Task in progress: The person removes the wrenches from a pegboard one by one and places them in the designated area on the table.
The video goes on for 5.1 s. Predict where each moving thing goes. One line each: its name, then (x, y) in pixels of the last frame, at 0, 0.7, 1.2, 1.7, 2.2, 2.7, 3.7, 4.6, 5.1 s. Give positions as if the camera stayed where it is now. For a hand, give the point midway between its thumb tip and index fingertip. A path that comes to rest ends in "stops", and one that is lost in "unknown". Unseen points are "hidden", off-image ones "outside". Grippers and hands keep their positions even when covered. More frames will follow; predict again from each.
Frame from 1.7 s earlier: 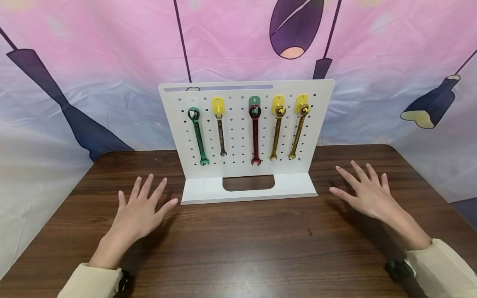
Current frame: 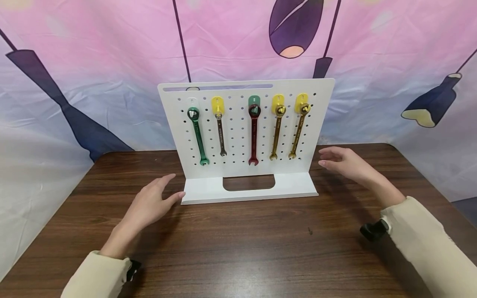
green wrench: (199, 137) (199, 137) (199, 137) (199, 137) (199, 137) (199, 137) (199, 141) (198, 149) (198, 151)
left hand: (172, 183) (177, 181) (178, 177) (184, 162) (188, 144) (188, 129) (188, 130) (188, 135) (188, 135)

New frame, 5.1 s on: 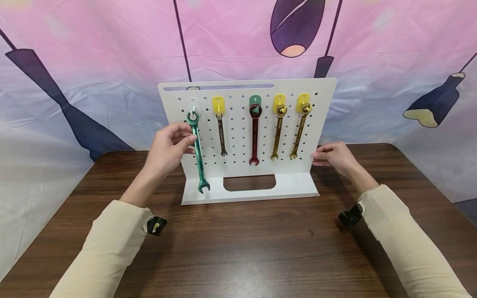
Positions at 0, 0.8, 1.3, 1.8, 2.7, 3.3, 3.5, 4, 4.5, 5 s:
green wrench: (198, 151) (201, 152) (202, 162) (212, 180) (249, 197) (267, 212) (271, 215) (279, 222) (283, 232) (282, 237)
left hand: (188, 135) (191, 132) (193, 144) (201, 159) (238, 178) (257, 190) (261, 192) (269, 201) (272, 211) (269, 215)

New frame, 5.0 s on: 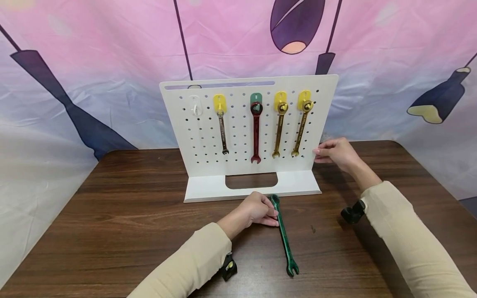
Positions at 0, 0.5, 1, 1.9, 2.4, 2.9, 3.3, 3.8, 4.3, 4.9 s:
left hand: (271, 212) (271, 213) (269, 205) (250, 183) (235, 171) (220, 160) (210, 150) (212, 134) (217, 132) (219, 135)

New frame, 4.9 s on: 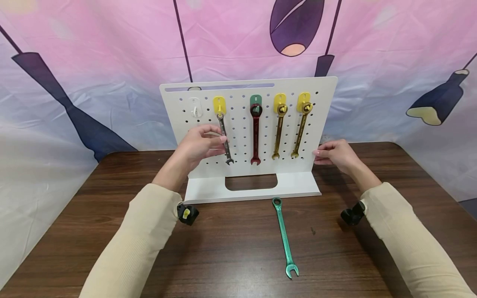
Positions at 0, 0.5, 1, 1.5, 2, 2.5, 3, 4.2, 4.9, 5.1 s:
small silver wrench: (225, 139) (225, 141) (226, 140) (226, 139) (230, 142) (241, 160) (252, 178) (266, 212) (265, 222) (263, 222)
left hand: (219, 137) (219, 138) (220, 136) (220, 135) (224, 138) (235, 156) (246, 174) (258, 205) (258, 215) (256, 215)

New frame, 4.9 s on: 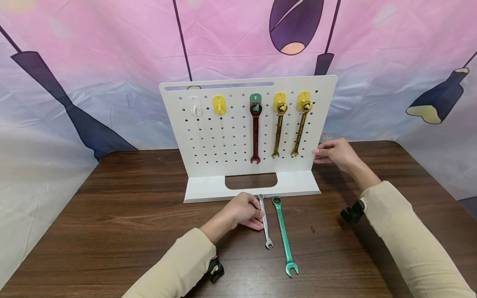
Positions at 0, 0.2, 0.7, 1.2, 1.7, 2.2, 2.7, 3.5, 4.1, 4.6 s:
left hand: (257, 214) (256, 214) (256, 216) (254, 217) (254, 214) (251, 204) (244, 193) (234, 175) (236, 161) (244, 148)

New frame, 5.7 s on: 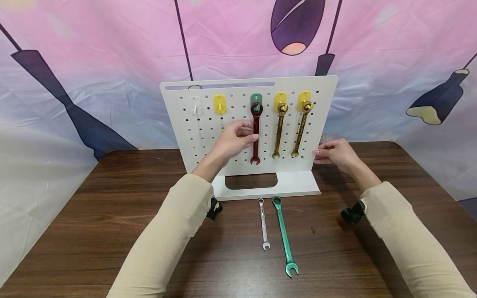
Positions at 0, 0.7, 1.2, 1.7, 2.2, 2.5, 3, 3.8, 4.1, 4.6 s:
red wrench: (256, 134) (258, 140) (259, 146) (261, 149) (262, 149) (263, 147) (263, 144) (255, 171) (252, 184) (248, 202)
left hand: (251, 131) (252, 135) (253, 136) (255, 137) (255, 137) (257, 135) (256, 132) (249, 157) (245, 171) (241, 188)

